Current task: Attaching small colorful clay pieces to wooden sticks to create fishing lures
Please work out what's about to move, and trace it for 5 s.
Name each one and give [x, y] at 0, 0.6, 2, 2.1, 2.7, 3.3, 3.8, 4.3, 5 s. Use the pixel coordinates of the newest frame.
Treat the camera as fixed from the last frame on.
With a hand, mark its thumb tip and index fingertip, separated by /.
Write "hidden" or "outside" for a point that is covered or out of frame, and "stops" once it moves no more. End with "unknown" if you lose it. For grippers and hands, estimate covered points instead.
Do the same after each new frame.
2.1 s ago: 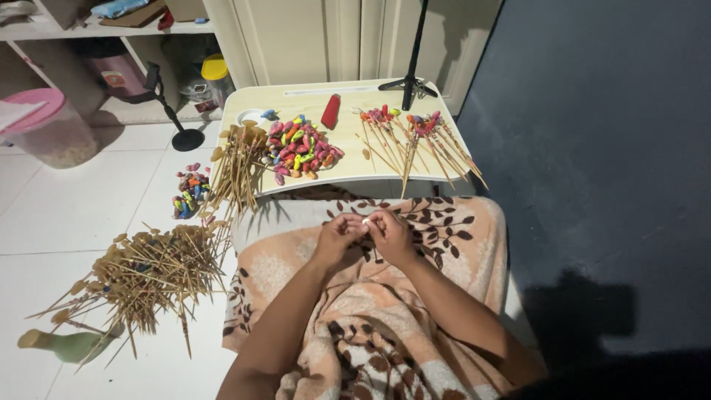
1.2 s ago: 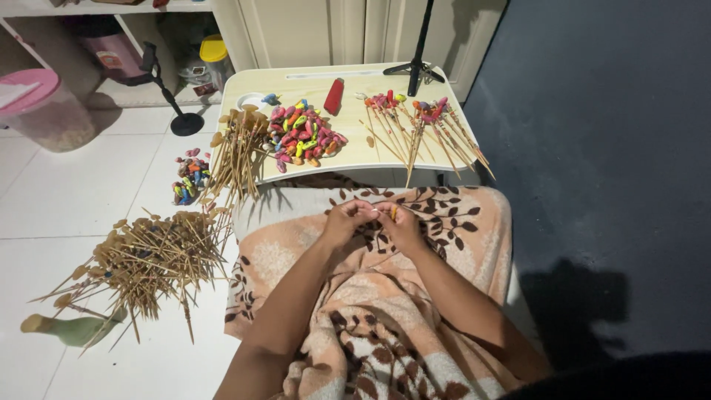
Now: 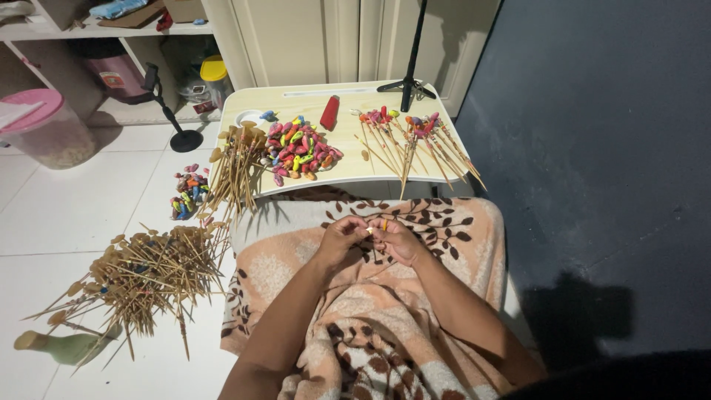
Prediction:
right hand: [371, 229]/[367, 226] [376, 224]/[373, 228] [359, 239]/[363, 217] [360, 236]/[361, 218] [371, 228]/[374, 218] [366, 234]/[374, 206] [370, 228]/[371, 216] [371, 228]/[374, 207] [374, 225]/[375, 216]

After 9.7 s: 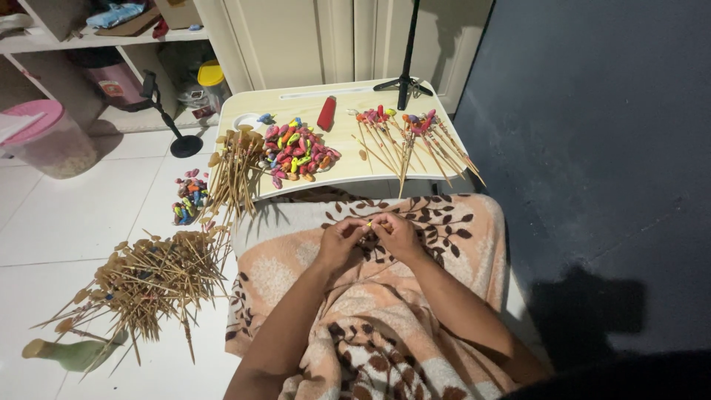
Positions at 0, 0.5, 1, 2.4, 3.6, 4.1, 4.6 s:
yellow clay bird piece: [370, 224] [369, 222] [376, 212] [387, 205] [390, 213] stops
left hand: [367, 230]/[367, 224] [367, 229]/[365, 221] [379, 219]/[374, 209] [388, 215]/[385, 202] [381, 215]/[379, 198] [376, 215]/[381, 206] [388, 225]/[379, 206]
right hand: [373, 230]/[374, 224] [372, 226]/[369, 221] [379, 214]/[376, 208] [394, 209]/[388, 199] [399, 213]/[396, 204] [395, 217]/[395, 206] [394, 220]/[397, 209]

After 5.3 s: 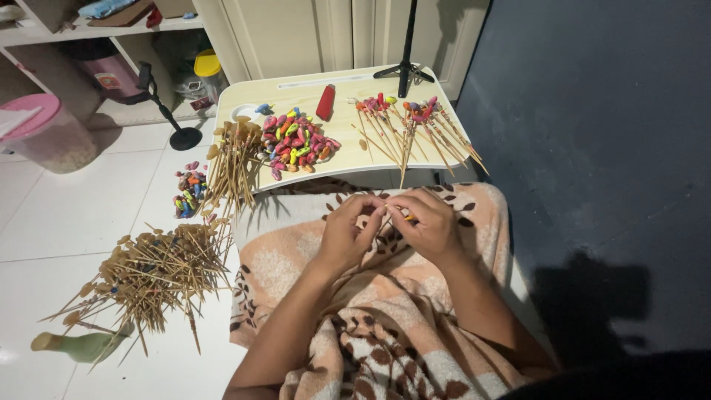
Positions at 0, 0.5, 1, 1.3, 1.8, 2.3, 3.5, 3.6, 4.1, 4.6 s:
yellow clay bird piece: [387, 206] [387, 198] [390, 205] [394, 202] [390, 191] [378, 181] [371, 146] [373, 151] [378, 163] [382, 175]
thin orange stick tool: [409, 217] hidden hidden hidden hidden hidden [407, 161] [411, 164] [412, 174] [417, 190]
left hand: [384, 211]/[384, 205] [388, 209]/[386, 191] [387, 213]/[384, 194] [392, 216]/[387, 200] [383, 202]/[381, 196] [381, 191]/[376, 174] [366, 145]/[365, 139] [371, 151]/[367, 144] [376, 168]/[369, 153] [379, 175]/[376, 162]
right hand: [390, 206]/[388, 202] [394, 199]/[390, 196] [393, 210]/[393, 196] [395, 207]/[392, 197] [390, 199]/[393, 180] [391, 185]/[391, 168] [383, 157]/[381, 148] [387, 163]/[384, 152] [391, 172]/[385, 161] [396, 185]/[395, 173]

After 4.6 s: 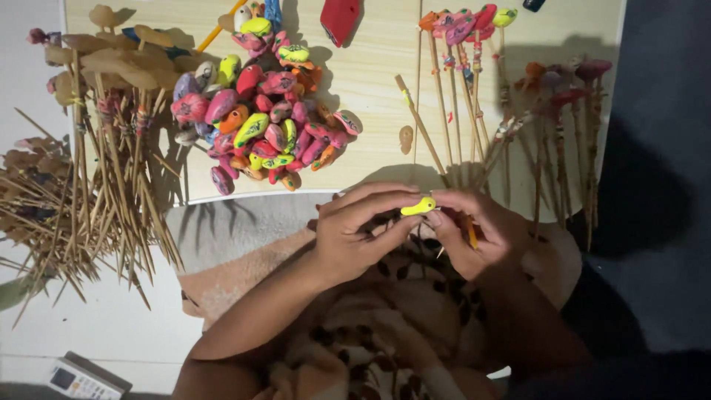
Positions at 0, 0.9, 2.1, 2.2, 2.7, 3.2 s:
yellow clay bird piece: [419, 207] [400, 190] [398, 175] [395, 161] [397, 104] [273, 95]
thin orange stick tool: [471, 233] [417, 203] [418, 185] [421, 178] [444, 102] [521, 91]
left hand: [417, 217]/[415, 198] [402, 198]/[396, 183] [397, 183]/[396, 163] [394, 173]/[393, 149] [397, 120]/[391, 90] [276, 98]/[274, 84]
right hand: [436, 214]/[437, 196] [421, 213]/[411, 192] [419, 188]/[408, 172] [421, 185]/[422, 155] [446, 110]/[439, 90] [512, 97]/[509, 87]

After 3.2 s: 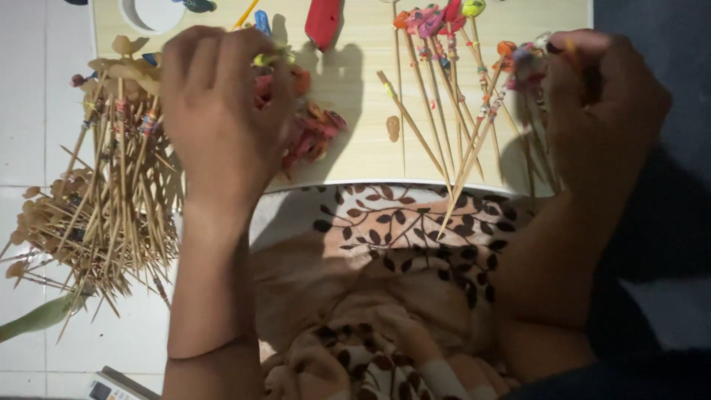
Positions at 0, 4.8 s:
thin orange stick tool: [572, 51] [532, 70]
right hand: [560, 59]/[558, 45] [510, 96]/[516, 62]

